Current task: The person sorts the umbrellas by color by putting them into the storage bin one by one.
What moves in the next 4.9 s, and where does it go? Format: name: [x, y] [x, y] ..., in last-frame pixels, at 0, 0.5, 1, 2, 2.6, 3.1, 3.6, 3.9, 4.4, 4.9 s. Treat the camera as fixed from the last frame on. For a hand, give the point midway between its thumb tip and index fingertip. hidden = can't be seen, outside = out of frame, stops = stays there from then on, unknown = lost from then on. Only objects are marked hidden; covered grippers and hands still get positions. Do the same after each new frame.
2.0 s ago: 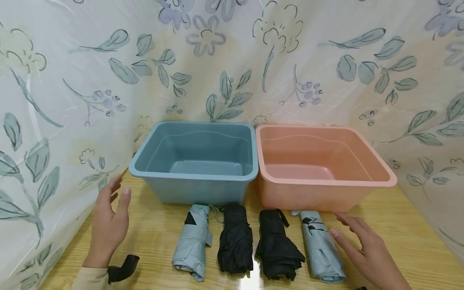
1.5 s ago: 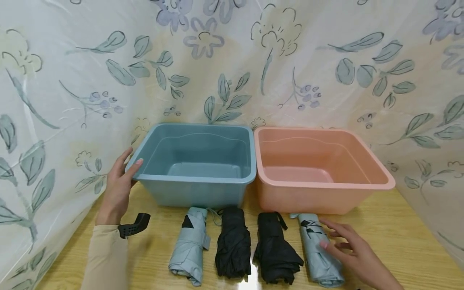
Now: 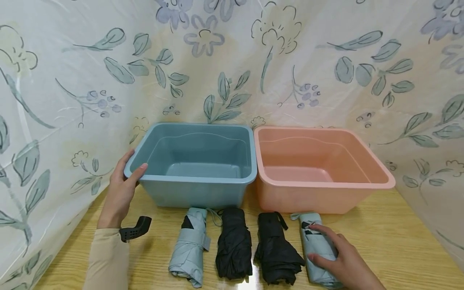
light blue folded umbrella: [318, 250] [321, 249] [325, 248] [325, 236] [301, 206] [277, 184] [250, 165] [232, 157] [205, 149] [192, 146]
right hand: [309, 240] [313, 238] [321, 234] [322, 221] [295, 196] [270, 174] [241, 155] [223, 146] [196, 136] [184, 134]

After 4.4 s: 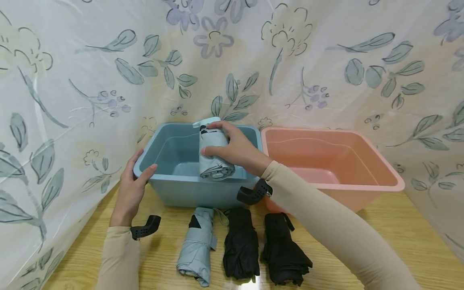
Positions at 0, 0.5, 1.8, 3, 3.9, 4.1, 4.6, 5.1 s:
light blue folded umbrella: [214, 150] [201, 146] [177, 147] [166, 158] hidden hidden [176, 167] [176, 167]
right hand: [205, 137] [193, 135] [171, 134] [163, 144] [157, 155] [158, 153] [159, 147] [177, 143]

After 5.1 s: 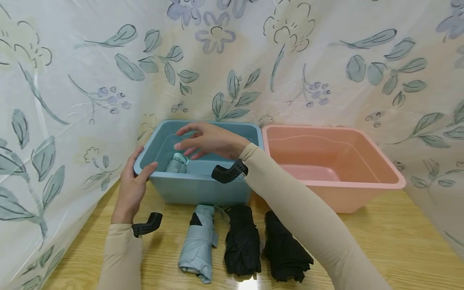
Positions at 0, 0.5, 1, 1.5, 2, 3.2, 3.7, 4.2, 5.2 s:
black folded umbrella: [285, 251] [285, 251] [285, 251] [285, 251] [285, 251] [288, 244] [291, 246] [295, 246] [320, 242]
right hand: [177, 141] [207, 155] [242, 177] [274, 202] [292, 219] [272, 234] [275, 238] [280, 235] [298, 230]

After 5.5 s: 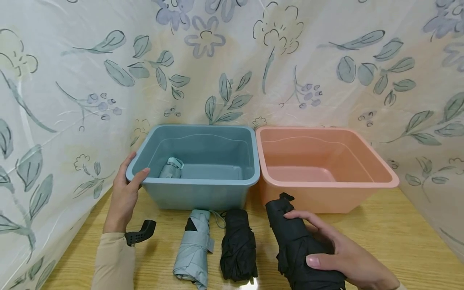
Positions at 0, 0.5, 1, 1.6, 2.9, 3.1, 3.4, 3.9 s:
black folded umbrella: [301, 246] [315, 220] [308, 169] [291, 149] [278, 162] [277, 162] [277, 164] [271, 171]
right hand: [300, 231] [315, 201] [308, 154] [287, 136] [265, 157] stops

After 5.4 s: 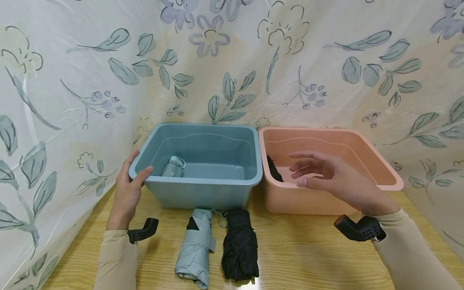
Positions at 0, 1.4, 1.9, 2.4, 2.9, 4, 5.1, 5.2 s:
black folded umbrella: [240, 245] [240, 245] [238, 245] [240, 250] [240, 251] [250, 249] [304, 219] [311, 209]
right hand: [295, 169] [246, 230] [233, 237] [234, 244] [235, 245] [246, 235] [303, 201] [309, 191]

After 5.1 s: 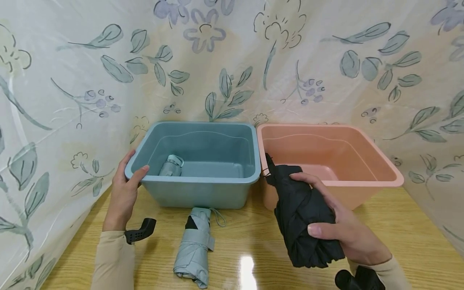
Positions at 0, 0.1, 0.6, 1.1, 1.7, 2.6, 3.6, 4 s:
black folded umbrella: [304, 216] [311, 206] [316, 156] [305, 147] [291, 158] [285, 165] [288, 169] [289, 170]
right hand: [302, 197] [308, 187] [312, 141] [296, 135] [280, 150] [276, 162] [278, 160] [282, 154]

